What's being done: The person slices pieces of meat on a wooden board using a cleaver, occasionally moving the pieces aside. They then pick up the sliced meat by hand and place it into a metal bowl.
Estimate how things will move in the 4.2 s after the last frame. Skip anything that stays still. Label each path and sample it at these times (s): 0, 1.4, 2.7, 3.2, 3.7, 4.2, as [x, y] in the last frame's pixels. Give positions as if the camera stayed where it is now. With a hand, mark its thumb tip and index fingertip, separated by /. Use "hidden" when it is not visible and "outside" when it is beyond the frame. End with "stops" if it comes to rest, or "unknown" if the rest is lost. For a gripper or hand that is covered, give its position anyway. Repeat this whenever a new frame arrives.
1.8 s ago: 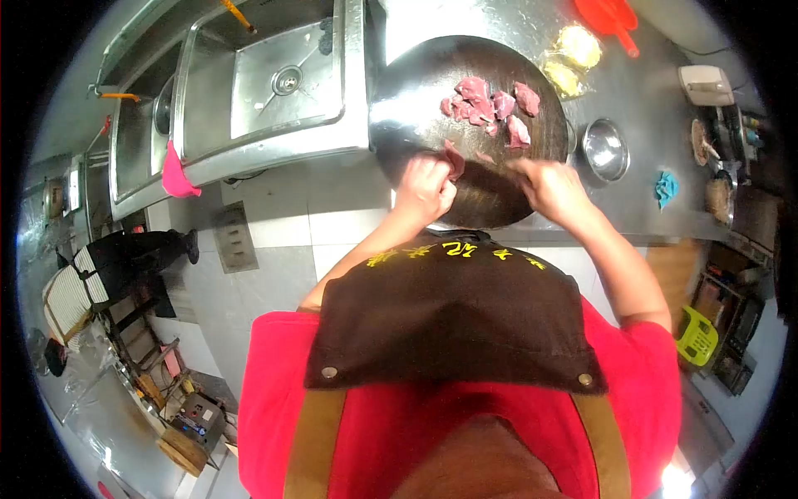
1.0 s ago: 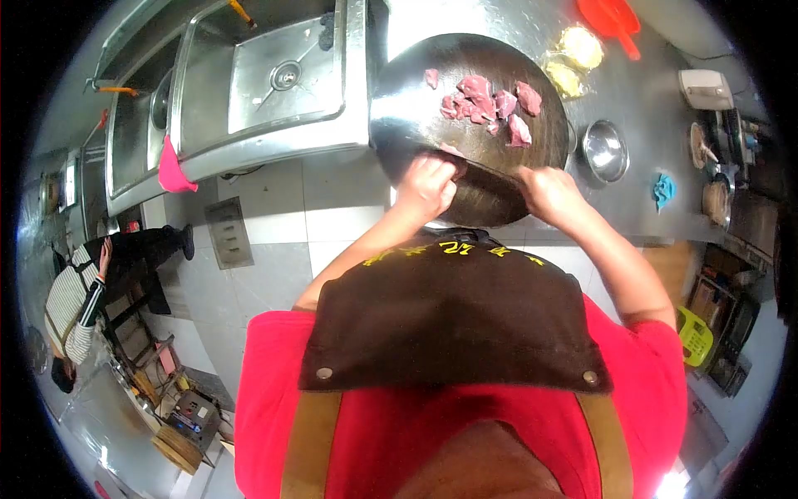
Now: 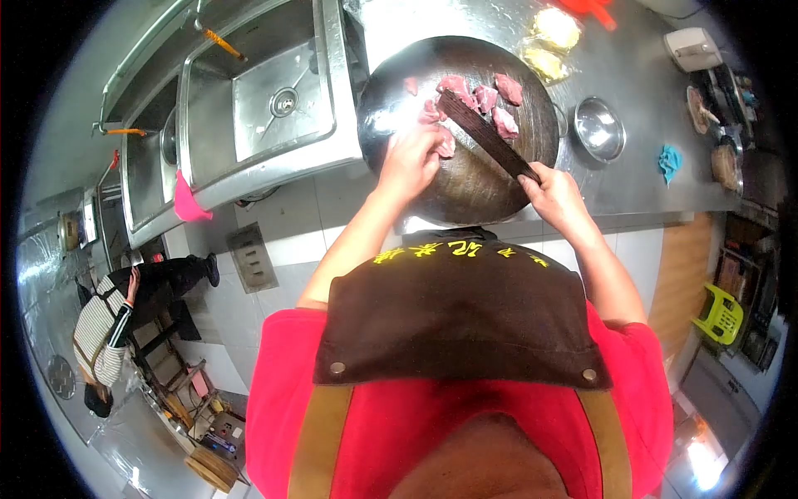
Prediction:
dark cleaver: [484, 133] [469, 152] [404, 134] [510, 84] [522, 93] [496, 107]
small pink piece of meat: [444, 143] [450, 152] hidden [457, 177] stops
left hand: [434, 154]/[441, 140] [446, 160]/[448, 151] [451, 184]/[454, 175] [447, 102]/[425, 89] [472, 131]/[473, 118] [460, 121]/[454, 107]
right hand: [522, 179]/[525, 174] [521, 181]/[519, 174] [455, 148]/[454, 144] [522, 138]/[524, 148] [542, 146]/[541, 149] [528, 157]/[527, 154]

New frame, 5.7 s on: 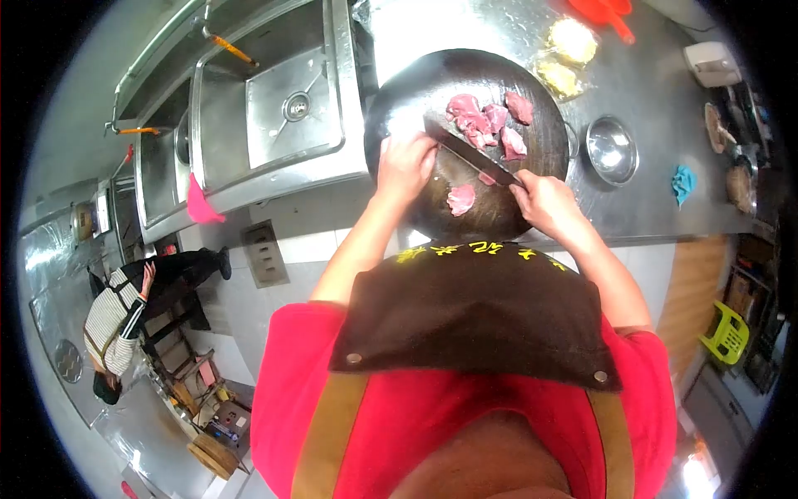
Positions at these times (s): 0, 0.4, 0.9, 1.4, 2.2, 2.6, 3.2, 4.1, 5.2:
dark cleaver: [469, 151] [480, 127] [527, 152] [527, 161] [531, 172] [518, 181] [505, 184] [533, 174] [529, 169]
bunch of meat slices: [475, 130] [475, 130] [475, 130] [472, 144] [477, 144] [474, 143] [468, 141] [475, 146] [420, 127]
left hand: [432, 152]/[434, 145] [443, 158]/[443, 150] [441, 151]/[447, 141] [463, 163]/[467, 154] [473, 170]/[478, 154] [465, 176]/[475, 165] [470, 178]/[470, 171] [485, 157]/[479, 142] [428, 116]/[424, 113]
right hand: [514, 188]/[522, 186] [520, 172]/[525, 169] [559, 204]/[561, 204] [560, 211]/[565, 214] [565, 225]/[568, 226] [555, 231]/[559, 231] [539, 227]/[545, 226] [560, 226]/[564, 227] [555, 218]/[559, 220]

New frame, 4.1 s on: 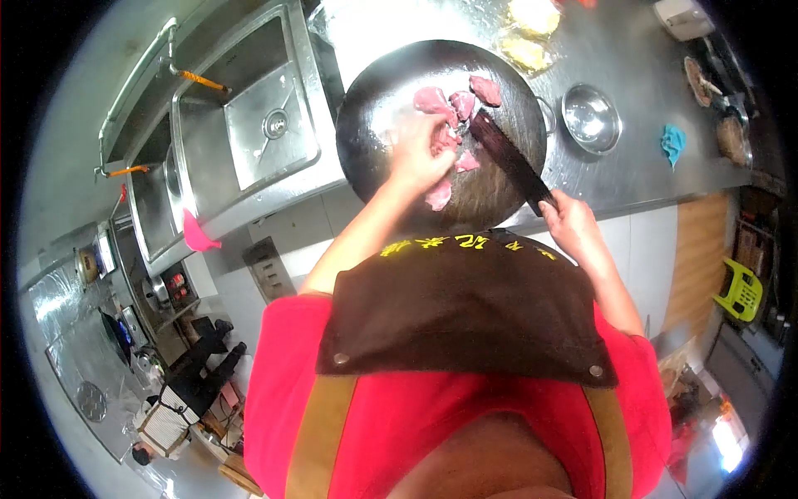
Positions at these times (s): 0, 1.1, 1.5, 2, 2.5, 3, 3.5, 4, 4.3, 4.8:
dark cleaver: [507, 156] [503, 152] [504, 149] [505, 135] [482, 145] [462, 136] [424, 110] [481, 121] [511, 120] [504, 128]
bunch of meat slices: [446, 137] [388, 127] outside [362, 9] stops
left hand: [457, 147]/[447, 133] [392, 115]/[388, 113] outside [445, 127]/[439, 118] [436, 139]/[432, 135] [437, 141]/[432, 139] [410, 141]/[405, 144] [274, 137]/[254, 126] [265, 117]/[267, 118] [258, 135]/[240, 118]
right hand: [543, 205]/[549, 205] [537, 198]/[542, 199] [540, 200]/[543, 203] [539, 185]/[544, 188] [527, 186]/[534, 188] [506, 172]/[516, 172] [471, 144]/[481, 139] [517, 167]/[527, 173] [537, 170]/[545, 181] [534, 177]/[541, 187]

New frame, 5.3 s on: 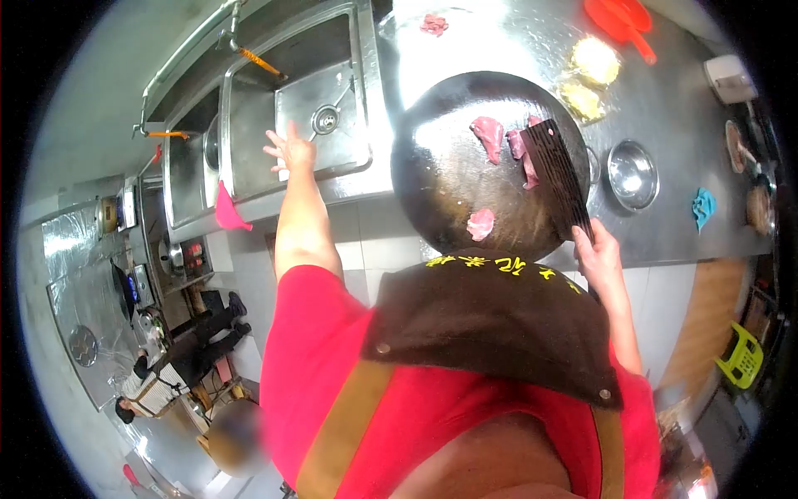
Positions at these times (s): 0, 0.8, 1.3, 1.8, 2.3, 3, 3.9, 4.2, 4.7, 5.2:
dark cleaver: [556, 176] [578, 180] [526, 178] [509, 199] [485, 180] [516, 149] [510, 199] [478, 178] [510, 197] [455, 156]
purplish chunk of meat: [515, 143] [520, 151] [476, 180] [482, 178] [483, 175] [492, 187] [487, 181] [485, 179] [490, 194] [491, 195]
left hand: [304, 142]/[291, 124] [521, 162]/[520, 152] [468, 183]/[466, 173] [478, 200]/[485, 188] [479, 195]/[482, 183] [483, 190]/[484, 181] [487, 204]/[489, 191] [487, 200]/[491, 187] [488, 210]/[492, 198] [489, 213]/[494, 202]
right hand: [575, 230]/[581, 240] [587, 234]/[589, 247] [561, 228]/[564, 224] [567, 239]/[560, 220] [546, 218]/[534, 196] [558, 198]/[558, 185] [568, 236]/[562, 216] [539, 207]/[529, 196] [565, 222]/[559, 211] [500, 176]/[504, 168]

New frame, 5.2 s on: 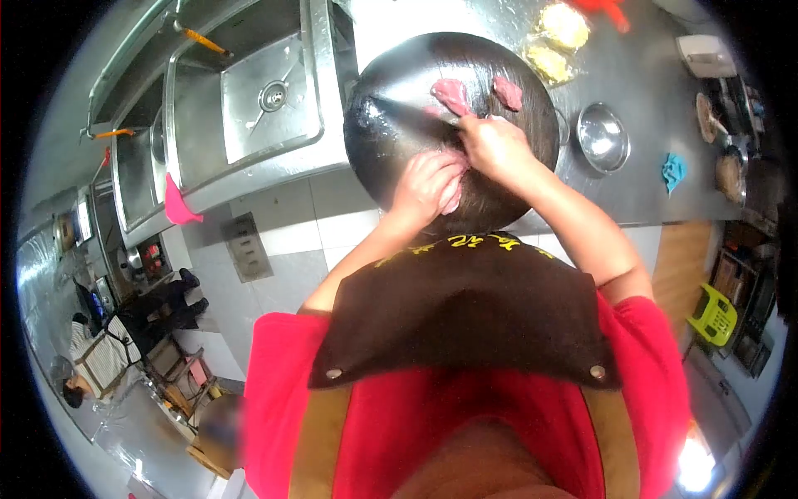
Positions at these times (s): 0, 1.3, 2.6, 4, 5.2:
dark cleaver: [415, 119] [402, 143] [466, 171] [482, 150] [466, 168]
right hand: [465, 138]/[468, 129] [466, 158]/[469, 153] [520, 196]/[530, 191] [527, 180]/[542, 174] [511, 198]/[525, 192]

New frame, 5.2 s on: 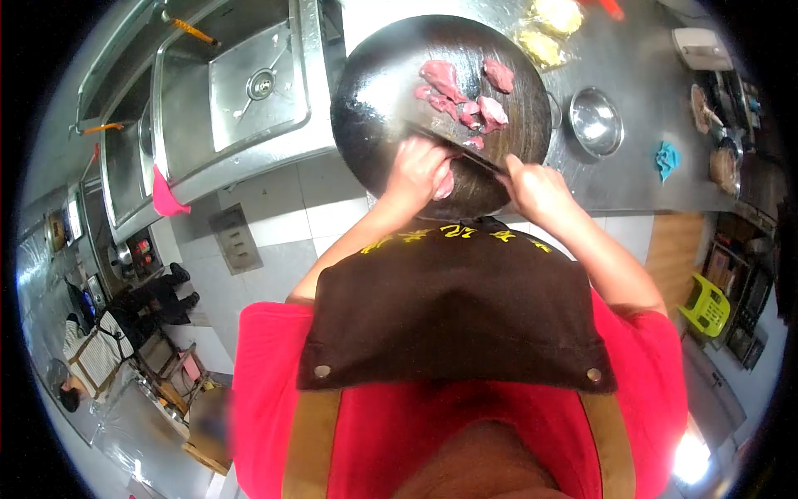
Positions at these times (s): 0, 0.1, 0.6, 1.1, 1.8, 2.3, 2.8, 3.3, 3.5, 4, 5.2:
dark cleaver: [455, 148] [429, 127] [468, 119] [467, 153] [467, 125] [415, 105] [520, 114] [484, 107] [482, 104] [473, 130] [461, 152]
large tapered chunk of meat: [441, 77] [441, 77] [441, 77] [441, 77] [441, 77] [441, 77] [447, 79] [406, 78] [438, 124] [434, 132] [435, 119]
left hand: [447, 165]/[449, 157] [445, 161]/[451, 153] [449, 155]/[451, 144] [444, 165]/[449, 156] [445, 164]/[448, 154] [450, 163]/[450, 159] [441, 63]/[437, 49] [409, 87]/[398, 80] [431, 168]/[437, 150] [439, 138]/[432, 123] [435, 162]/[436, 140]
right hand: [502, 179]/[516, 173] [477, 157]/[492, 151] [509, 159]/[522, 154] [514, 188]/[529, 183] [513, 172]/[528, 168] [458, 142]/[470, 130] [544, 172]/[554, 176] [511, 153]/[520, 151] [520, 153]/[531, 152] [506, 182]/[505, 179] [520, 201]/[510, 173]

